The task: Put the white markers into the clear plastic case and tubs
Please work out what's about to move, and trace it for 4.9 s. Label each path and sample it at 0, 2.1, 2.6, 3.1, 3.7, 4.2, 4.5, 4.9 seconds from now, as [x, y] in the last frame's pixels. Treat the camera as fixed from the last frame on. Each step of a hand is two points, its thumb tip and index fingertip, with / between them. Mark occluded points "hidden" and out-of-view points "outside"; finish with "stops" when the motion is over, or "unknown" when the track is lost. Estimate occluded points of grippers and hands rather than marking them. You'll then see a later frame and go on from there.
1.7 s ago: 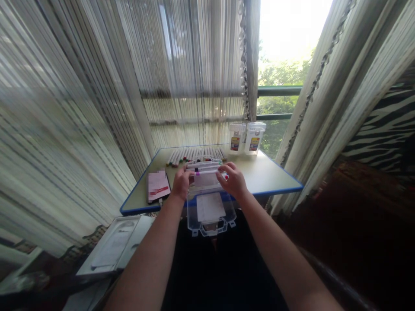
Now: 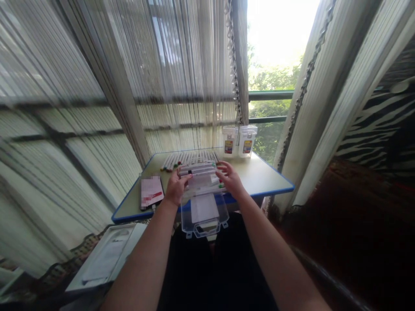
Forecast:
white marker with pink band: hidden [216, 181] [221, 180] [231, 165] [238, 168] [241, 177] [227, 176] [211, 179]
right hand: [219, 172]/[219, 164] [225, 184]/[222, 183] [232, 180]/[231, 181] [236, 175]/[237, 167] [237, 168]/[234, 173] [229, 176]/[228, 173] [234, 174]/[234, 175] [226, 178]/[222, 177]

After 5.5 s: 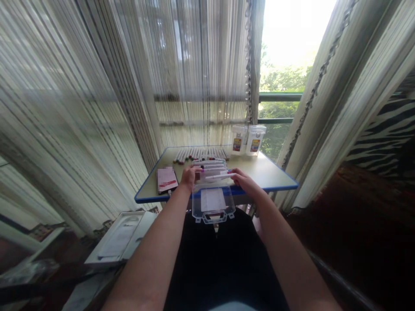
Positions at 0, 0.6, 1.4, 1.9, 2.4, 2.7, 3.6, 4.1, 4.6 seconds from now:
left hand: [201, 167]/[201, 165] [201, 169]/[203, 165] [204, 174]/[206, 167] [204, 173]/[205, 167] [203, 174]/[206, 166] [204, 174]/[207, 167] stops

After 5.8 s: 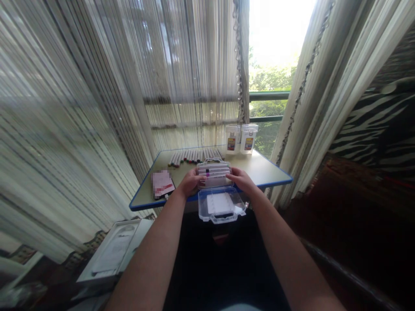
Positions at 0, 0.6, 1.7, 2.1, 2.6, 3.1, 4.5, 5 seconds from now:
clear plastic case: [217, 189] [216, 181] [218, 191] [218, 190] [218, 189] [217, 189] [208, 187] [208, 186]
white marker with pink band: [213, 178] [214, 178] [214, 176] [214, 176] [214, 175] [213, 175] [206, 174] [204, 173]
white marker with green band: hidden hidden hidden hidden hidden hidden [220, 177] [228, 174]
left hand: [207, 179]/[207, 171] [209, 180]/[208, 171] [209, 178]/[207, 169] [208, 178]/[207, 168] [206, 178]/[206, 168] [202, 174]/[207, 166] [190, 170]/[189, 170] [189, 170]/[188, 170]
right hand: [225, 175]/[223, 170] [226, 175]/[224, 170] [228, 174]/[225, 168] [228, 174]/[226, 168] [227, 173]/[226, 169] [228, 173]/[225, 168] [226, 176]/[225, 176] [237, 176]/[234, 173]

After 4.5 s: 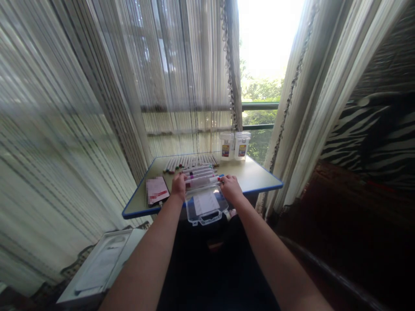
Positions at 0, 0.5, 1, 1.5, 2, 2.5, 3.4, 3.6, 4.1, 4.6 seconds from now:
white marker with green band: [215, 183] [223, 180] [230, 177] [238, 174] [234, 176] [234, 175] [231, 177] [231, 177] [238, 172] [232, 172]
right hand: [221, 183]/[220, 182] [232, 182]/[229, 179] unknown

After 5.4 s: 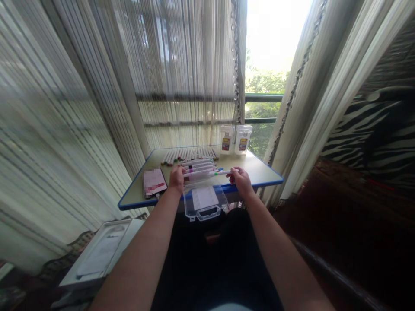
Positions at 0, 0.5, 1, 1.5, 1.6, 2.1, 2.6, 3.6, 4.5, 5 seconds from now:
white marker with green band: [221, 174] [218, 174] [214, 174] [212, 175] [212, 175] [211, 175] [210, 176] [209, 176] stops
right hand: [231, 168]/[232, 171] [229, 167]/[229, 171] [222, 170]/[223, 173] [219, 172]/[221, 175] [219, 172]/[220, 175] [218, 171]/[222, 174] [218, 172]/[220, 177] stops

